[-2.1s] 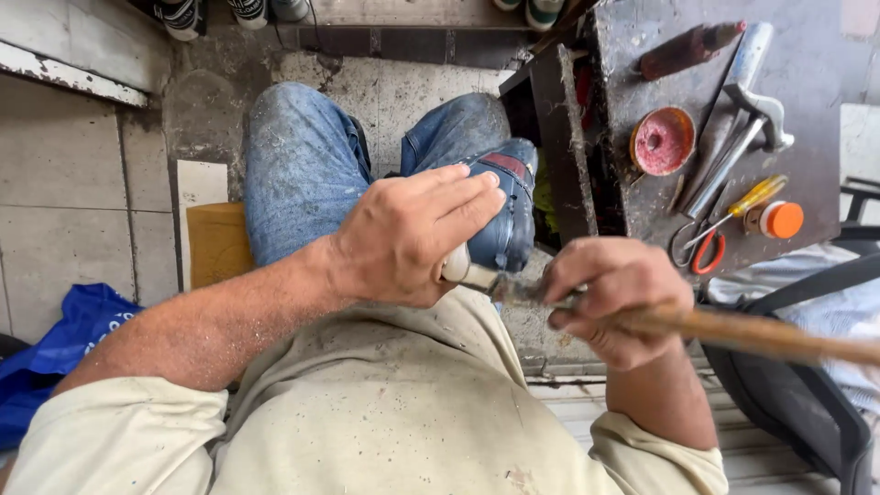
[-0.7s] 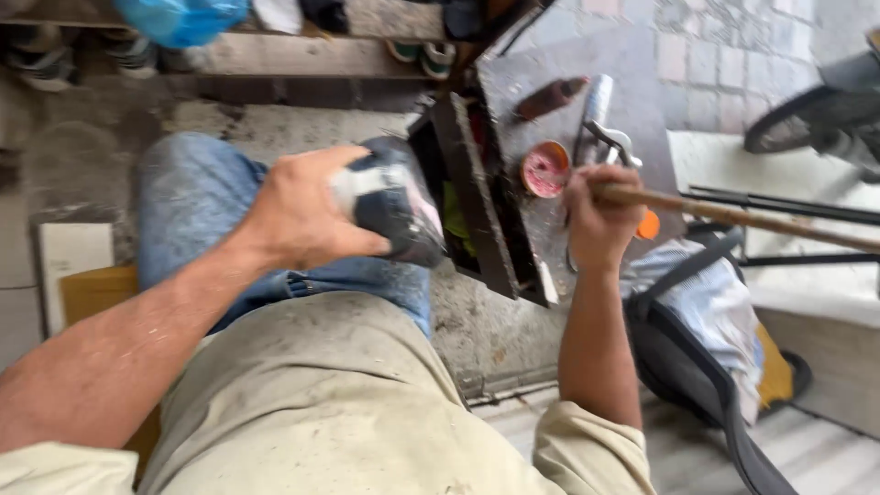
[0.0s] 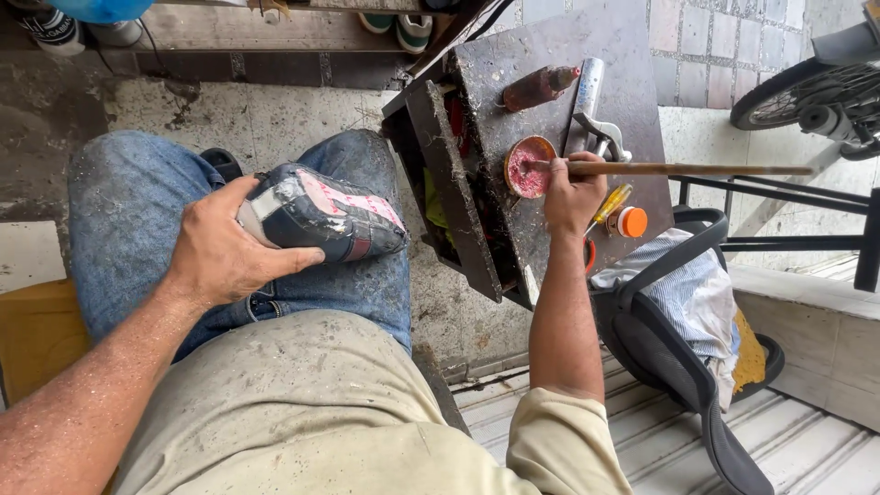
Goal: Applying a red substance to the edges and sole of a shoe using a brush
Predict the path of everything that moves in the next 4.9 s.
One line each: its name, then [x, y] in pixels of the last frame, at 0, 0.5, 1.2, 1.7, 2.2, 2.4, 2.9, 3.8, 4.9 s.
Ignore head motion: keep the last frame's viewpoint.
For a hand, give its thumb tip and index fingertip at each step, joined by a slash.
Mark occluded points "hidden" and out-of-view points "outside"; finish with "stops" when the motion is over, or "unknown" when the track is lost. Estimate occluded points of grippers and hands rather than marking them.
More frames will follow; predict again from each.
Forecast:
navy shoe with maroon stripe: [323, 216] [389, 250] [394, 298] [381, 299] [365, 301] [371, 299] [378, 313] [370, 311] [377, 307]
long wooden-handled brush: [667, 169] [651, 270] [633, 311] [605, 445] [608, 366] [610, 396] [594, 246] [577, 307] [593, 336]
left hand: [309, 252]/[277, 197] [377, 293]/[373, 214] [380, 336]/[358, 286] [368, 340]/[343, 293] [357, 352]/[330, 294] [368, 351]/[352, 283] [369, 346]/[371, 277] [338, 339]/[367, 285] [338, 336]/[344, 298]
right hand: [558, 157]/[570, 156] [571, 282]/[601, 276] [513, 319]/[541, 316] [481, 400]/[496, 397] [471, 361]/[507, 348] [482, 353]/[514, 365] [454, 245]/[489, 237] [480, 326]/[513, 302] [476, 351]/[501, 339]

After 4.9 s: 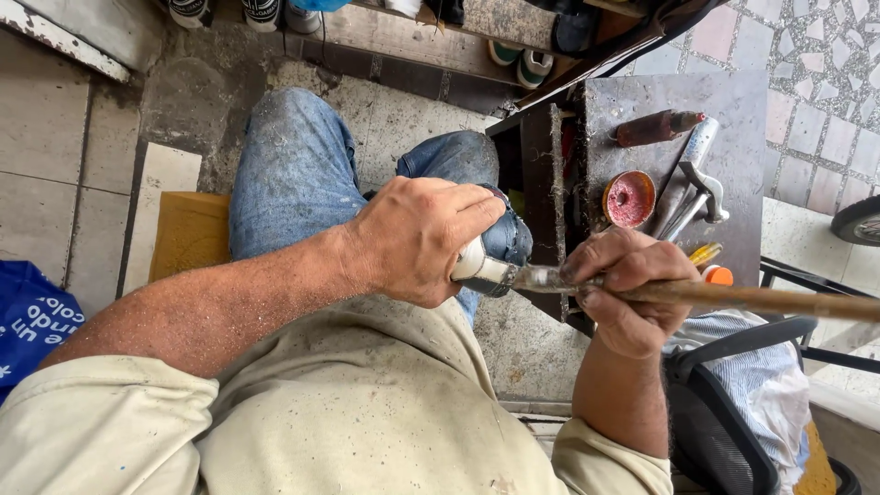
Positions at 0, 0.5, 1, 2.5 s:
navy shoe with maroon stripe: [499, 245] [497, 233] [487, 222] [466, 218]
long wooden-handled brush: [708, 294] [696, 348] [696, 336] [613, 249]
left hand: [457, 264]/[476, 228] [461, 262]/[487, 212] [470, 249]/[478, 186] [422, 250]/[446, 206]
right hand: [586, 293]/[614, 287] [550, 309]/[579, 321] [548, 280]/[576, 288] [492, 226]/[512, 230]

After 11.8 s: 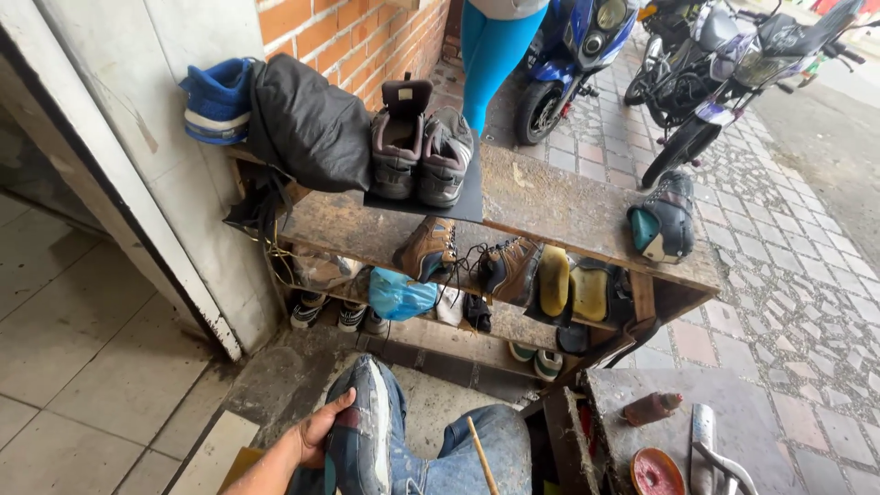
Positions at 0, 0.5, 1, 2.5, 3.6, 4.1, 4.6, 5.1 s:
navy shoe with maroon stripe: [360, 433] [362, 423] [364, 422] [449, 465] outside stops
long wooden-handled brush: hidden hidden [478, 447] outside outside outside outside outside
left hand: [354, 386]/[378, 423] [356, 384]/[379, 414] [356, 383]/[379, 414] [440, 437]/[450, 436] outside/[541, 463] outside/[547, 466] stops

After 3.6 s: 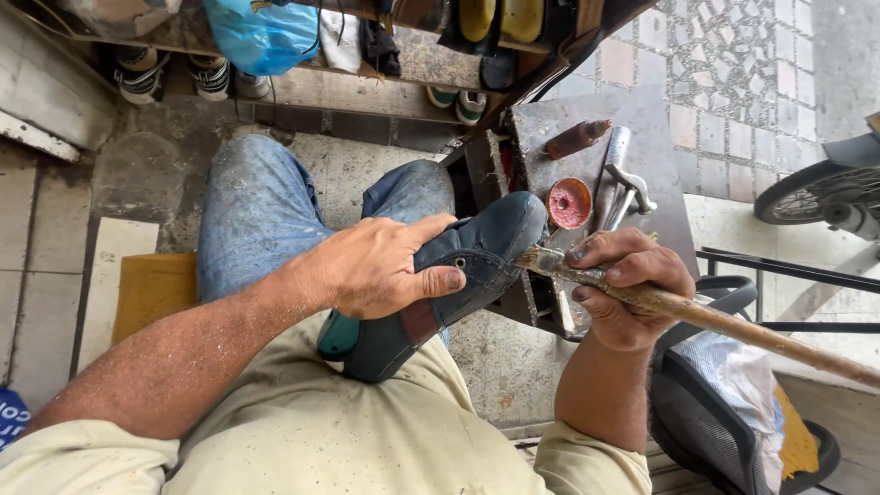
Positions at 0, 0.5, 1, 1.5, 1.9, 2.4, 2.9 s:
navy shoe with maroon stripe: [437, 292] [439, 294] [445, 291] [439, 291] [432, 283] [412, 271] [410, 274]
long wooden-handled brush: [701, 316] [723, 313] [743, 236] [727, 292] [733, 227] [690, 241] [697, 222]
left hand: [466, 271]/[454, 225] [467, 286]/[461, 229] [467, 287]/[462, 226] [468, 281]/[461, 224] [459, 270]/[450, 212] [438, 237]/[420, 201] [435, 233]/[415, 200]
right hand: [579, 294]/[619, 278] [595, 293]/[636, 285] [617, 225]/[655, 219] [594, 272]/[634, 269] [608, 234]/[643, 225] [555, 227]/[586, 231] [546, 207]/[579, 202]

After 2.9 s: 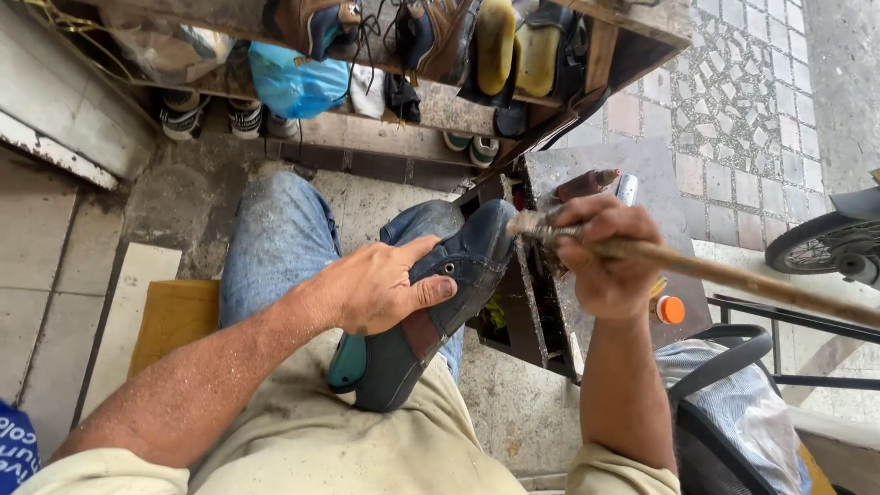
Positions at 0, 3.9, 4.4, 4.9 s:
navy shoe with maroon stripe: [426, 308] hidden [288, 234] [292, 249]
long wooden-handled brush: [701, 268] hidden hidden [566, 303]

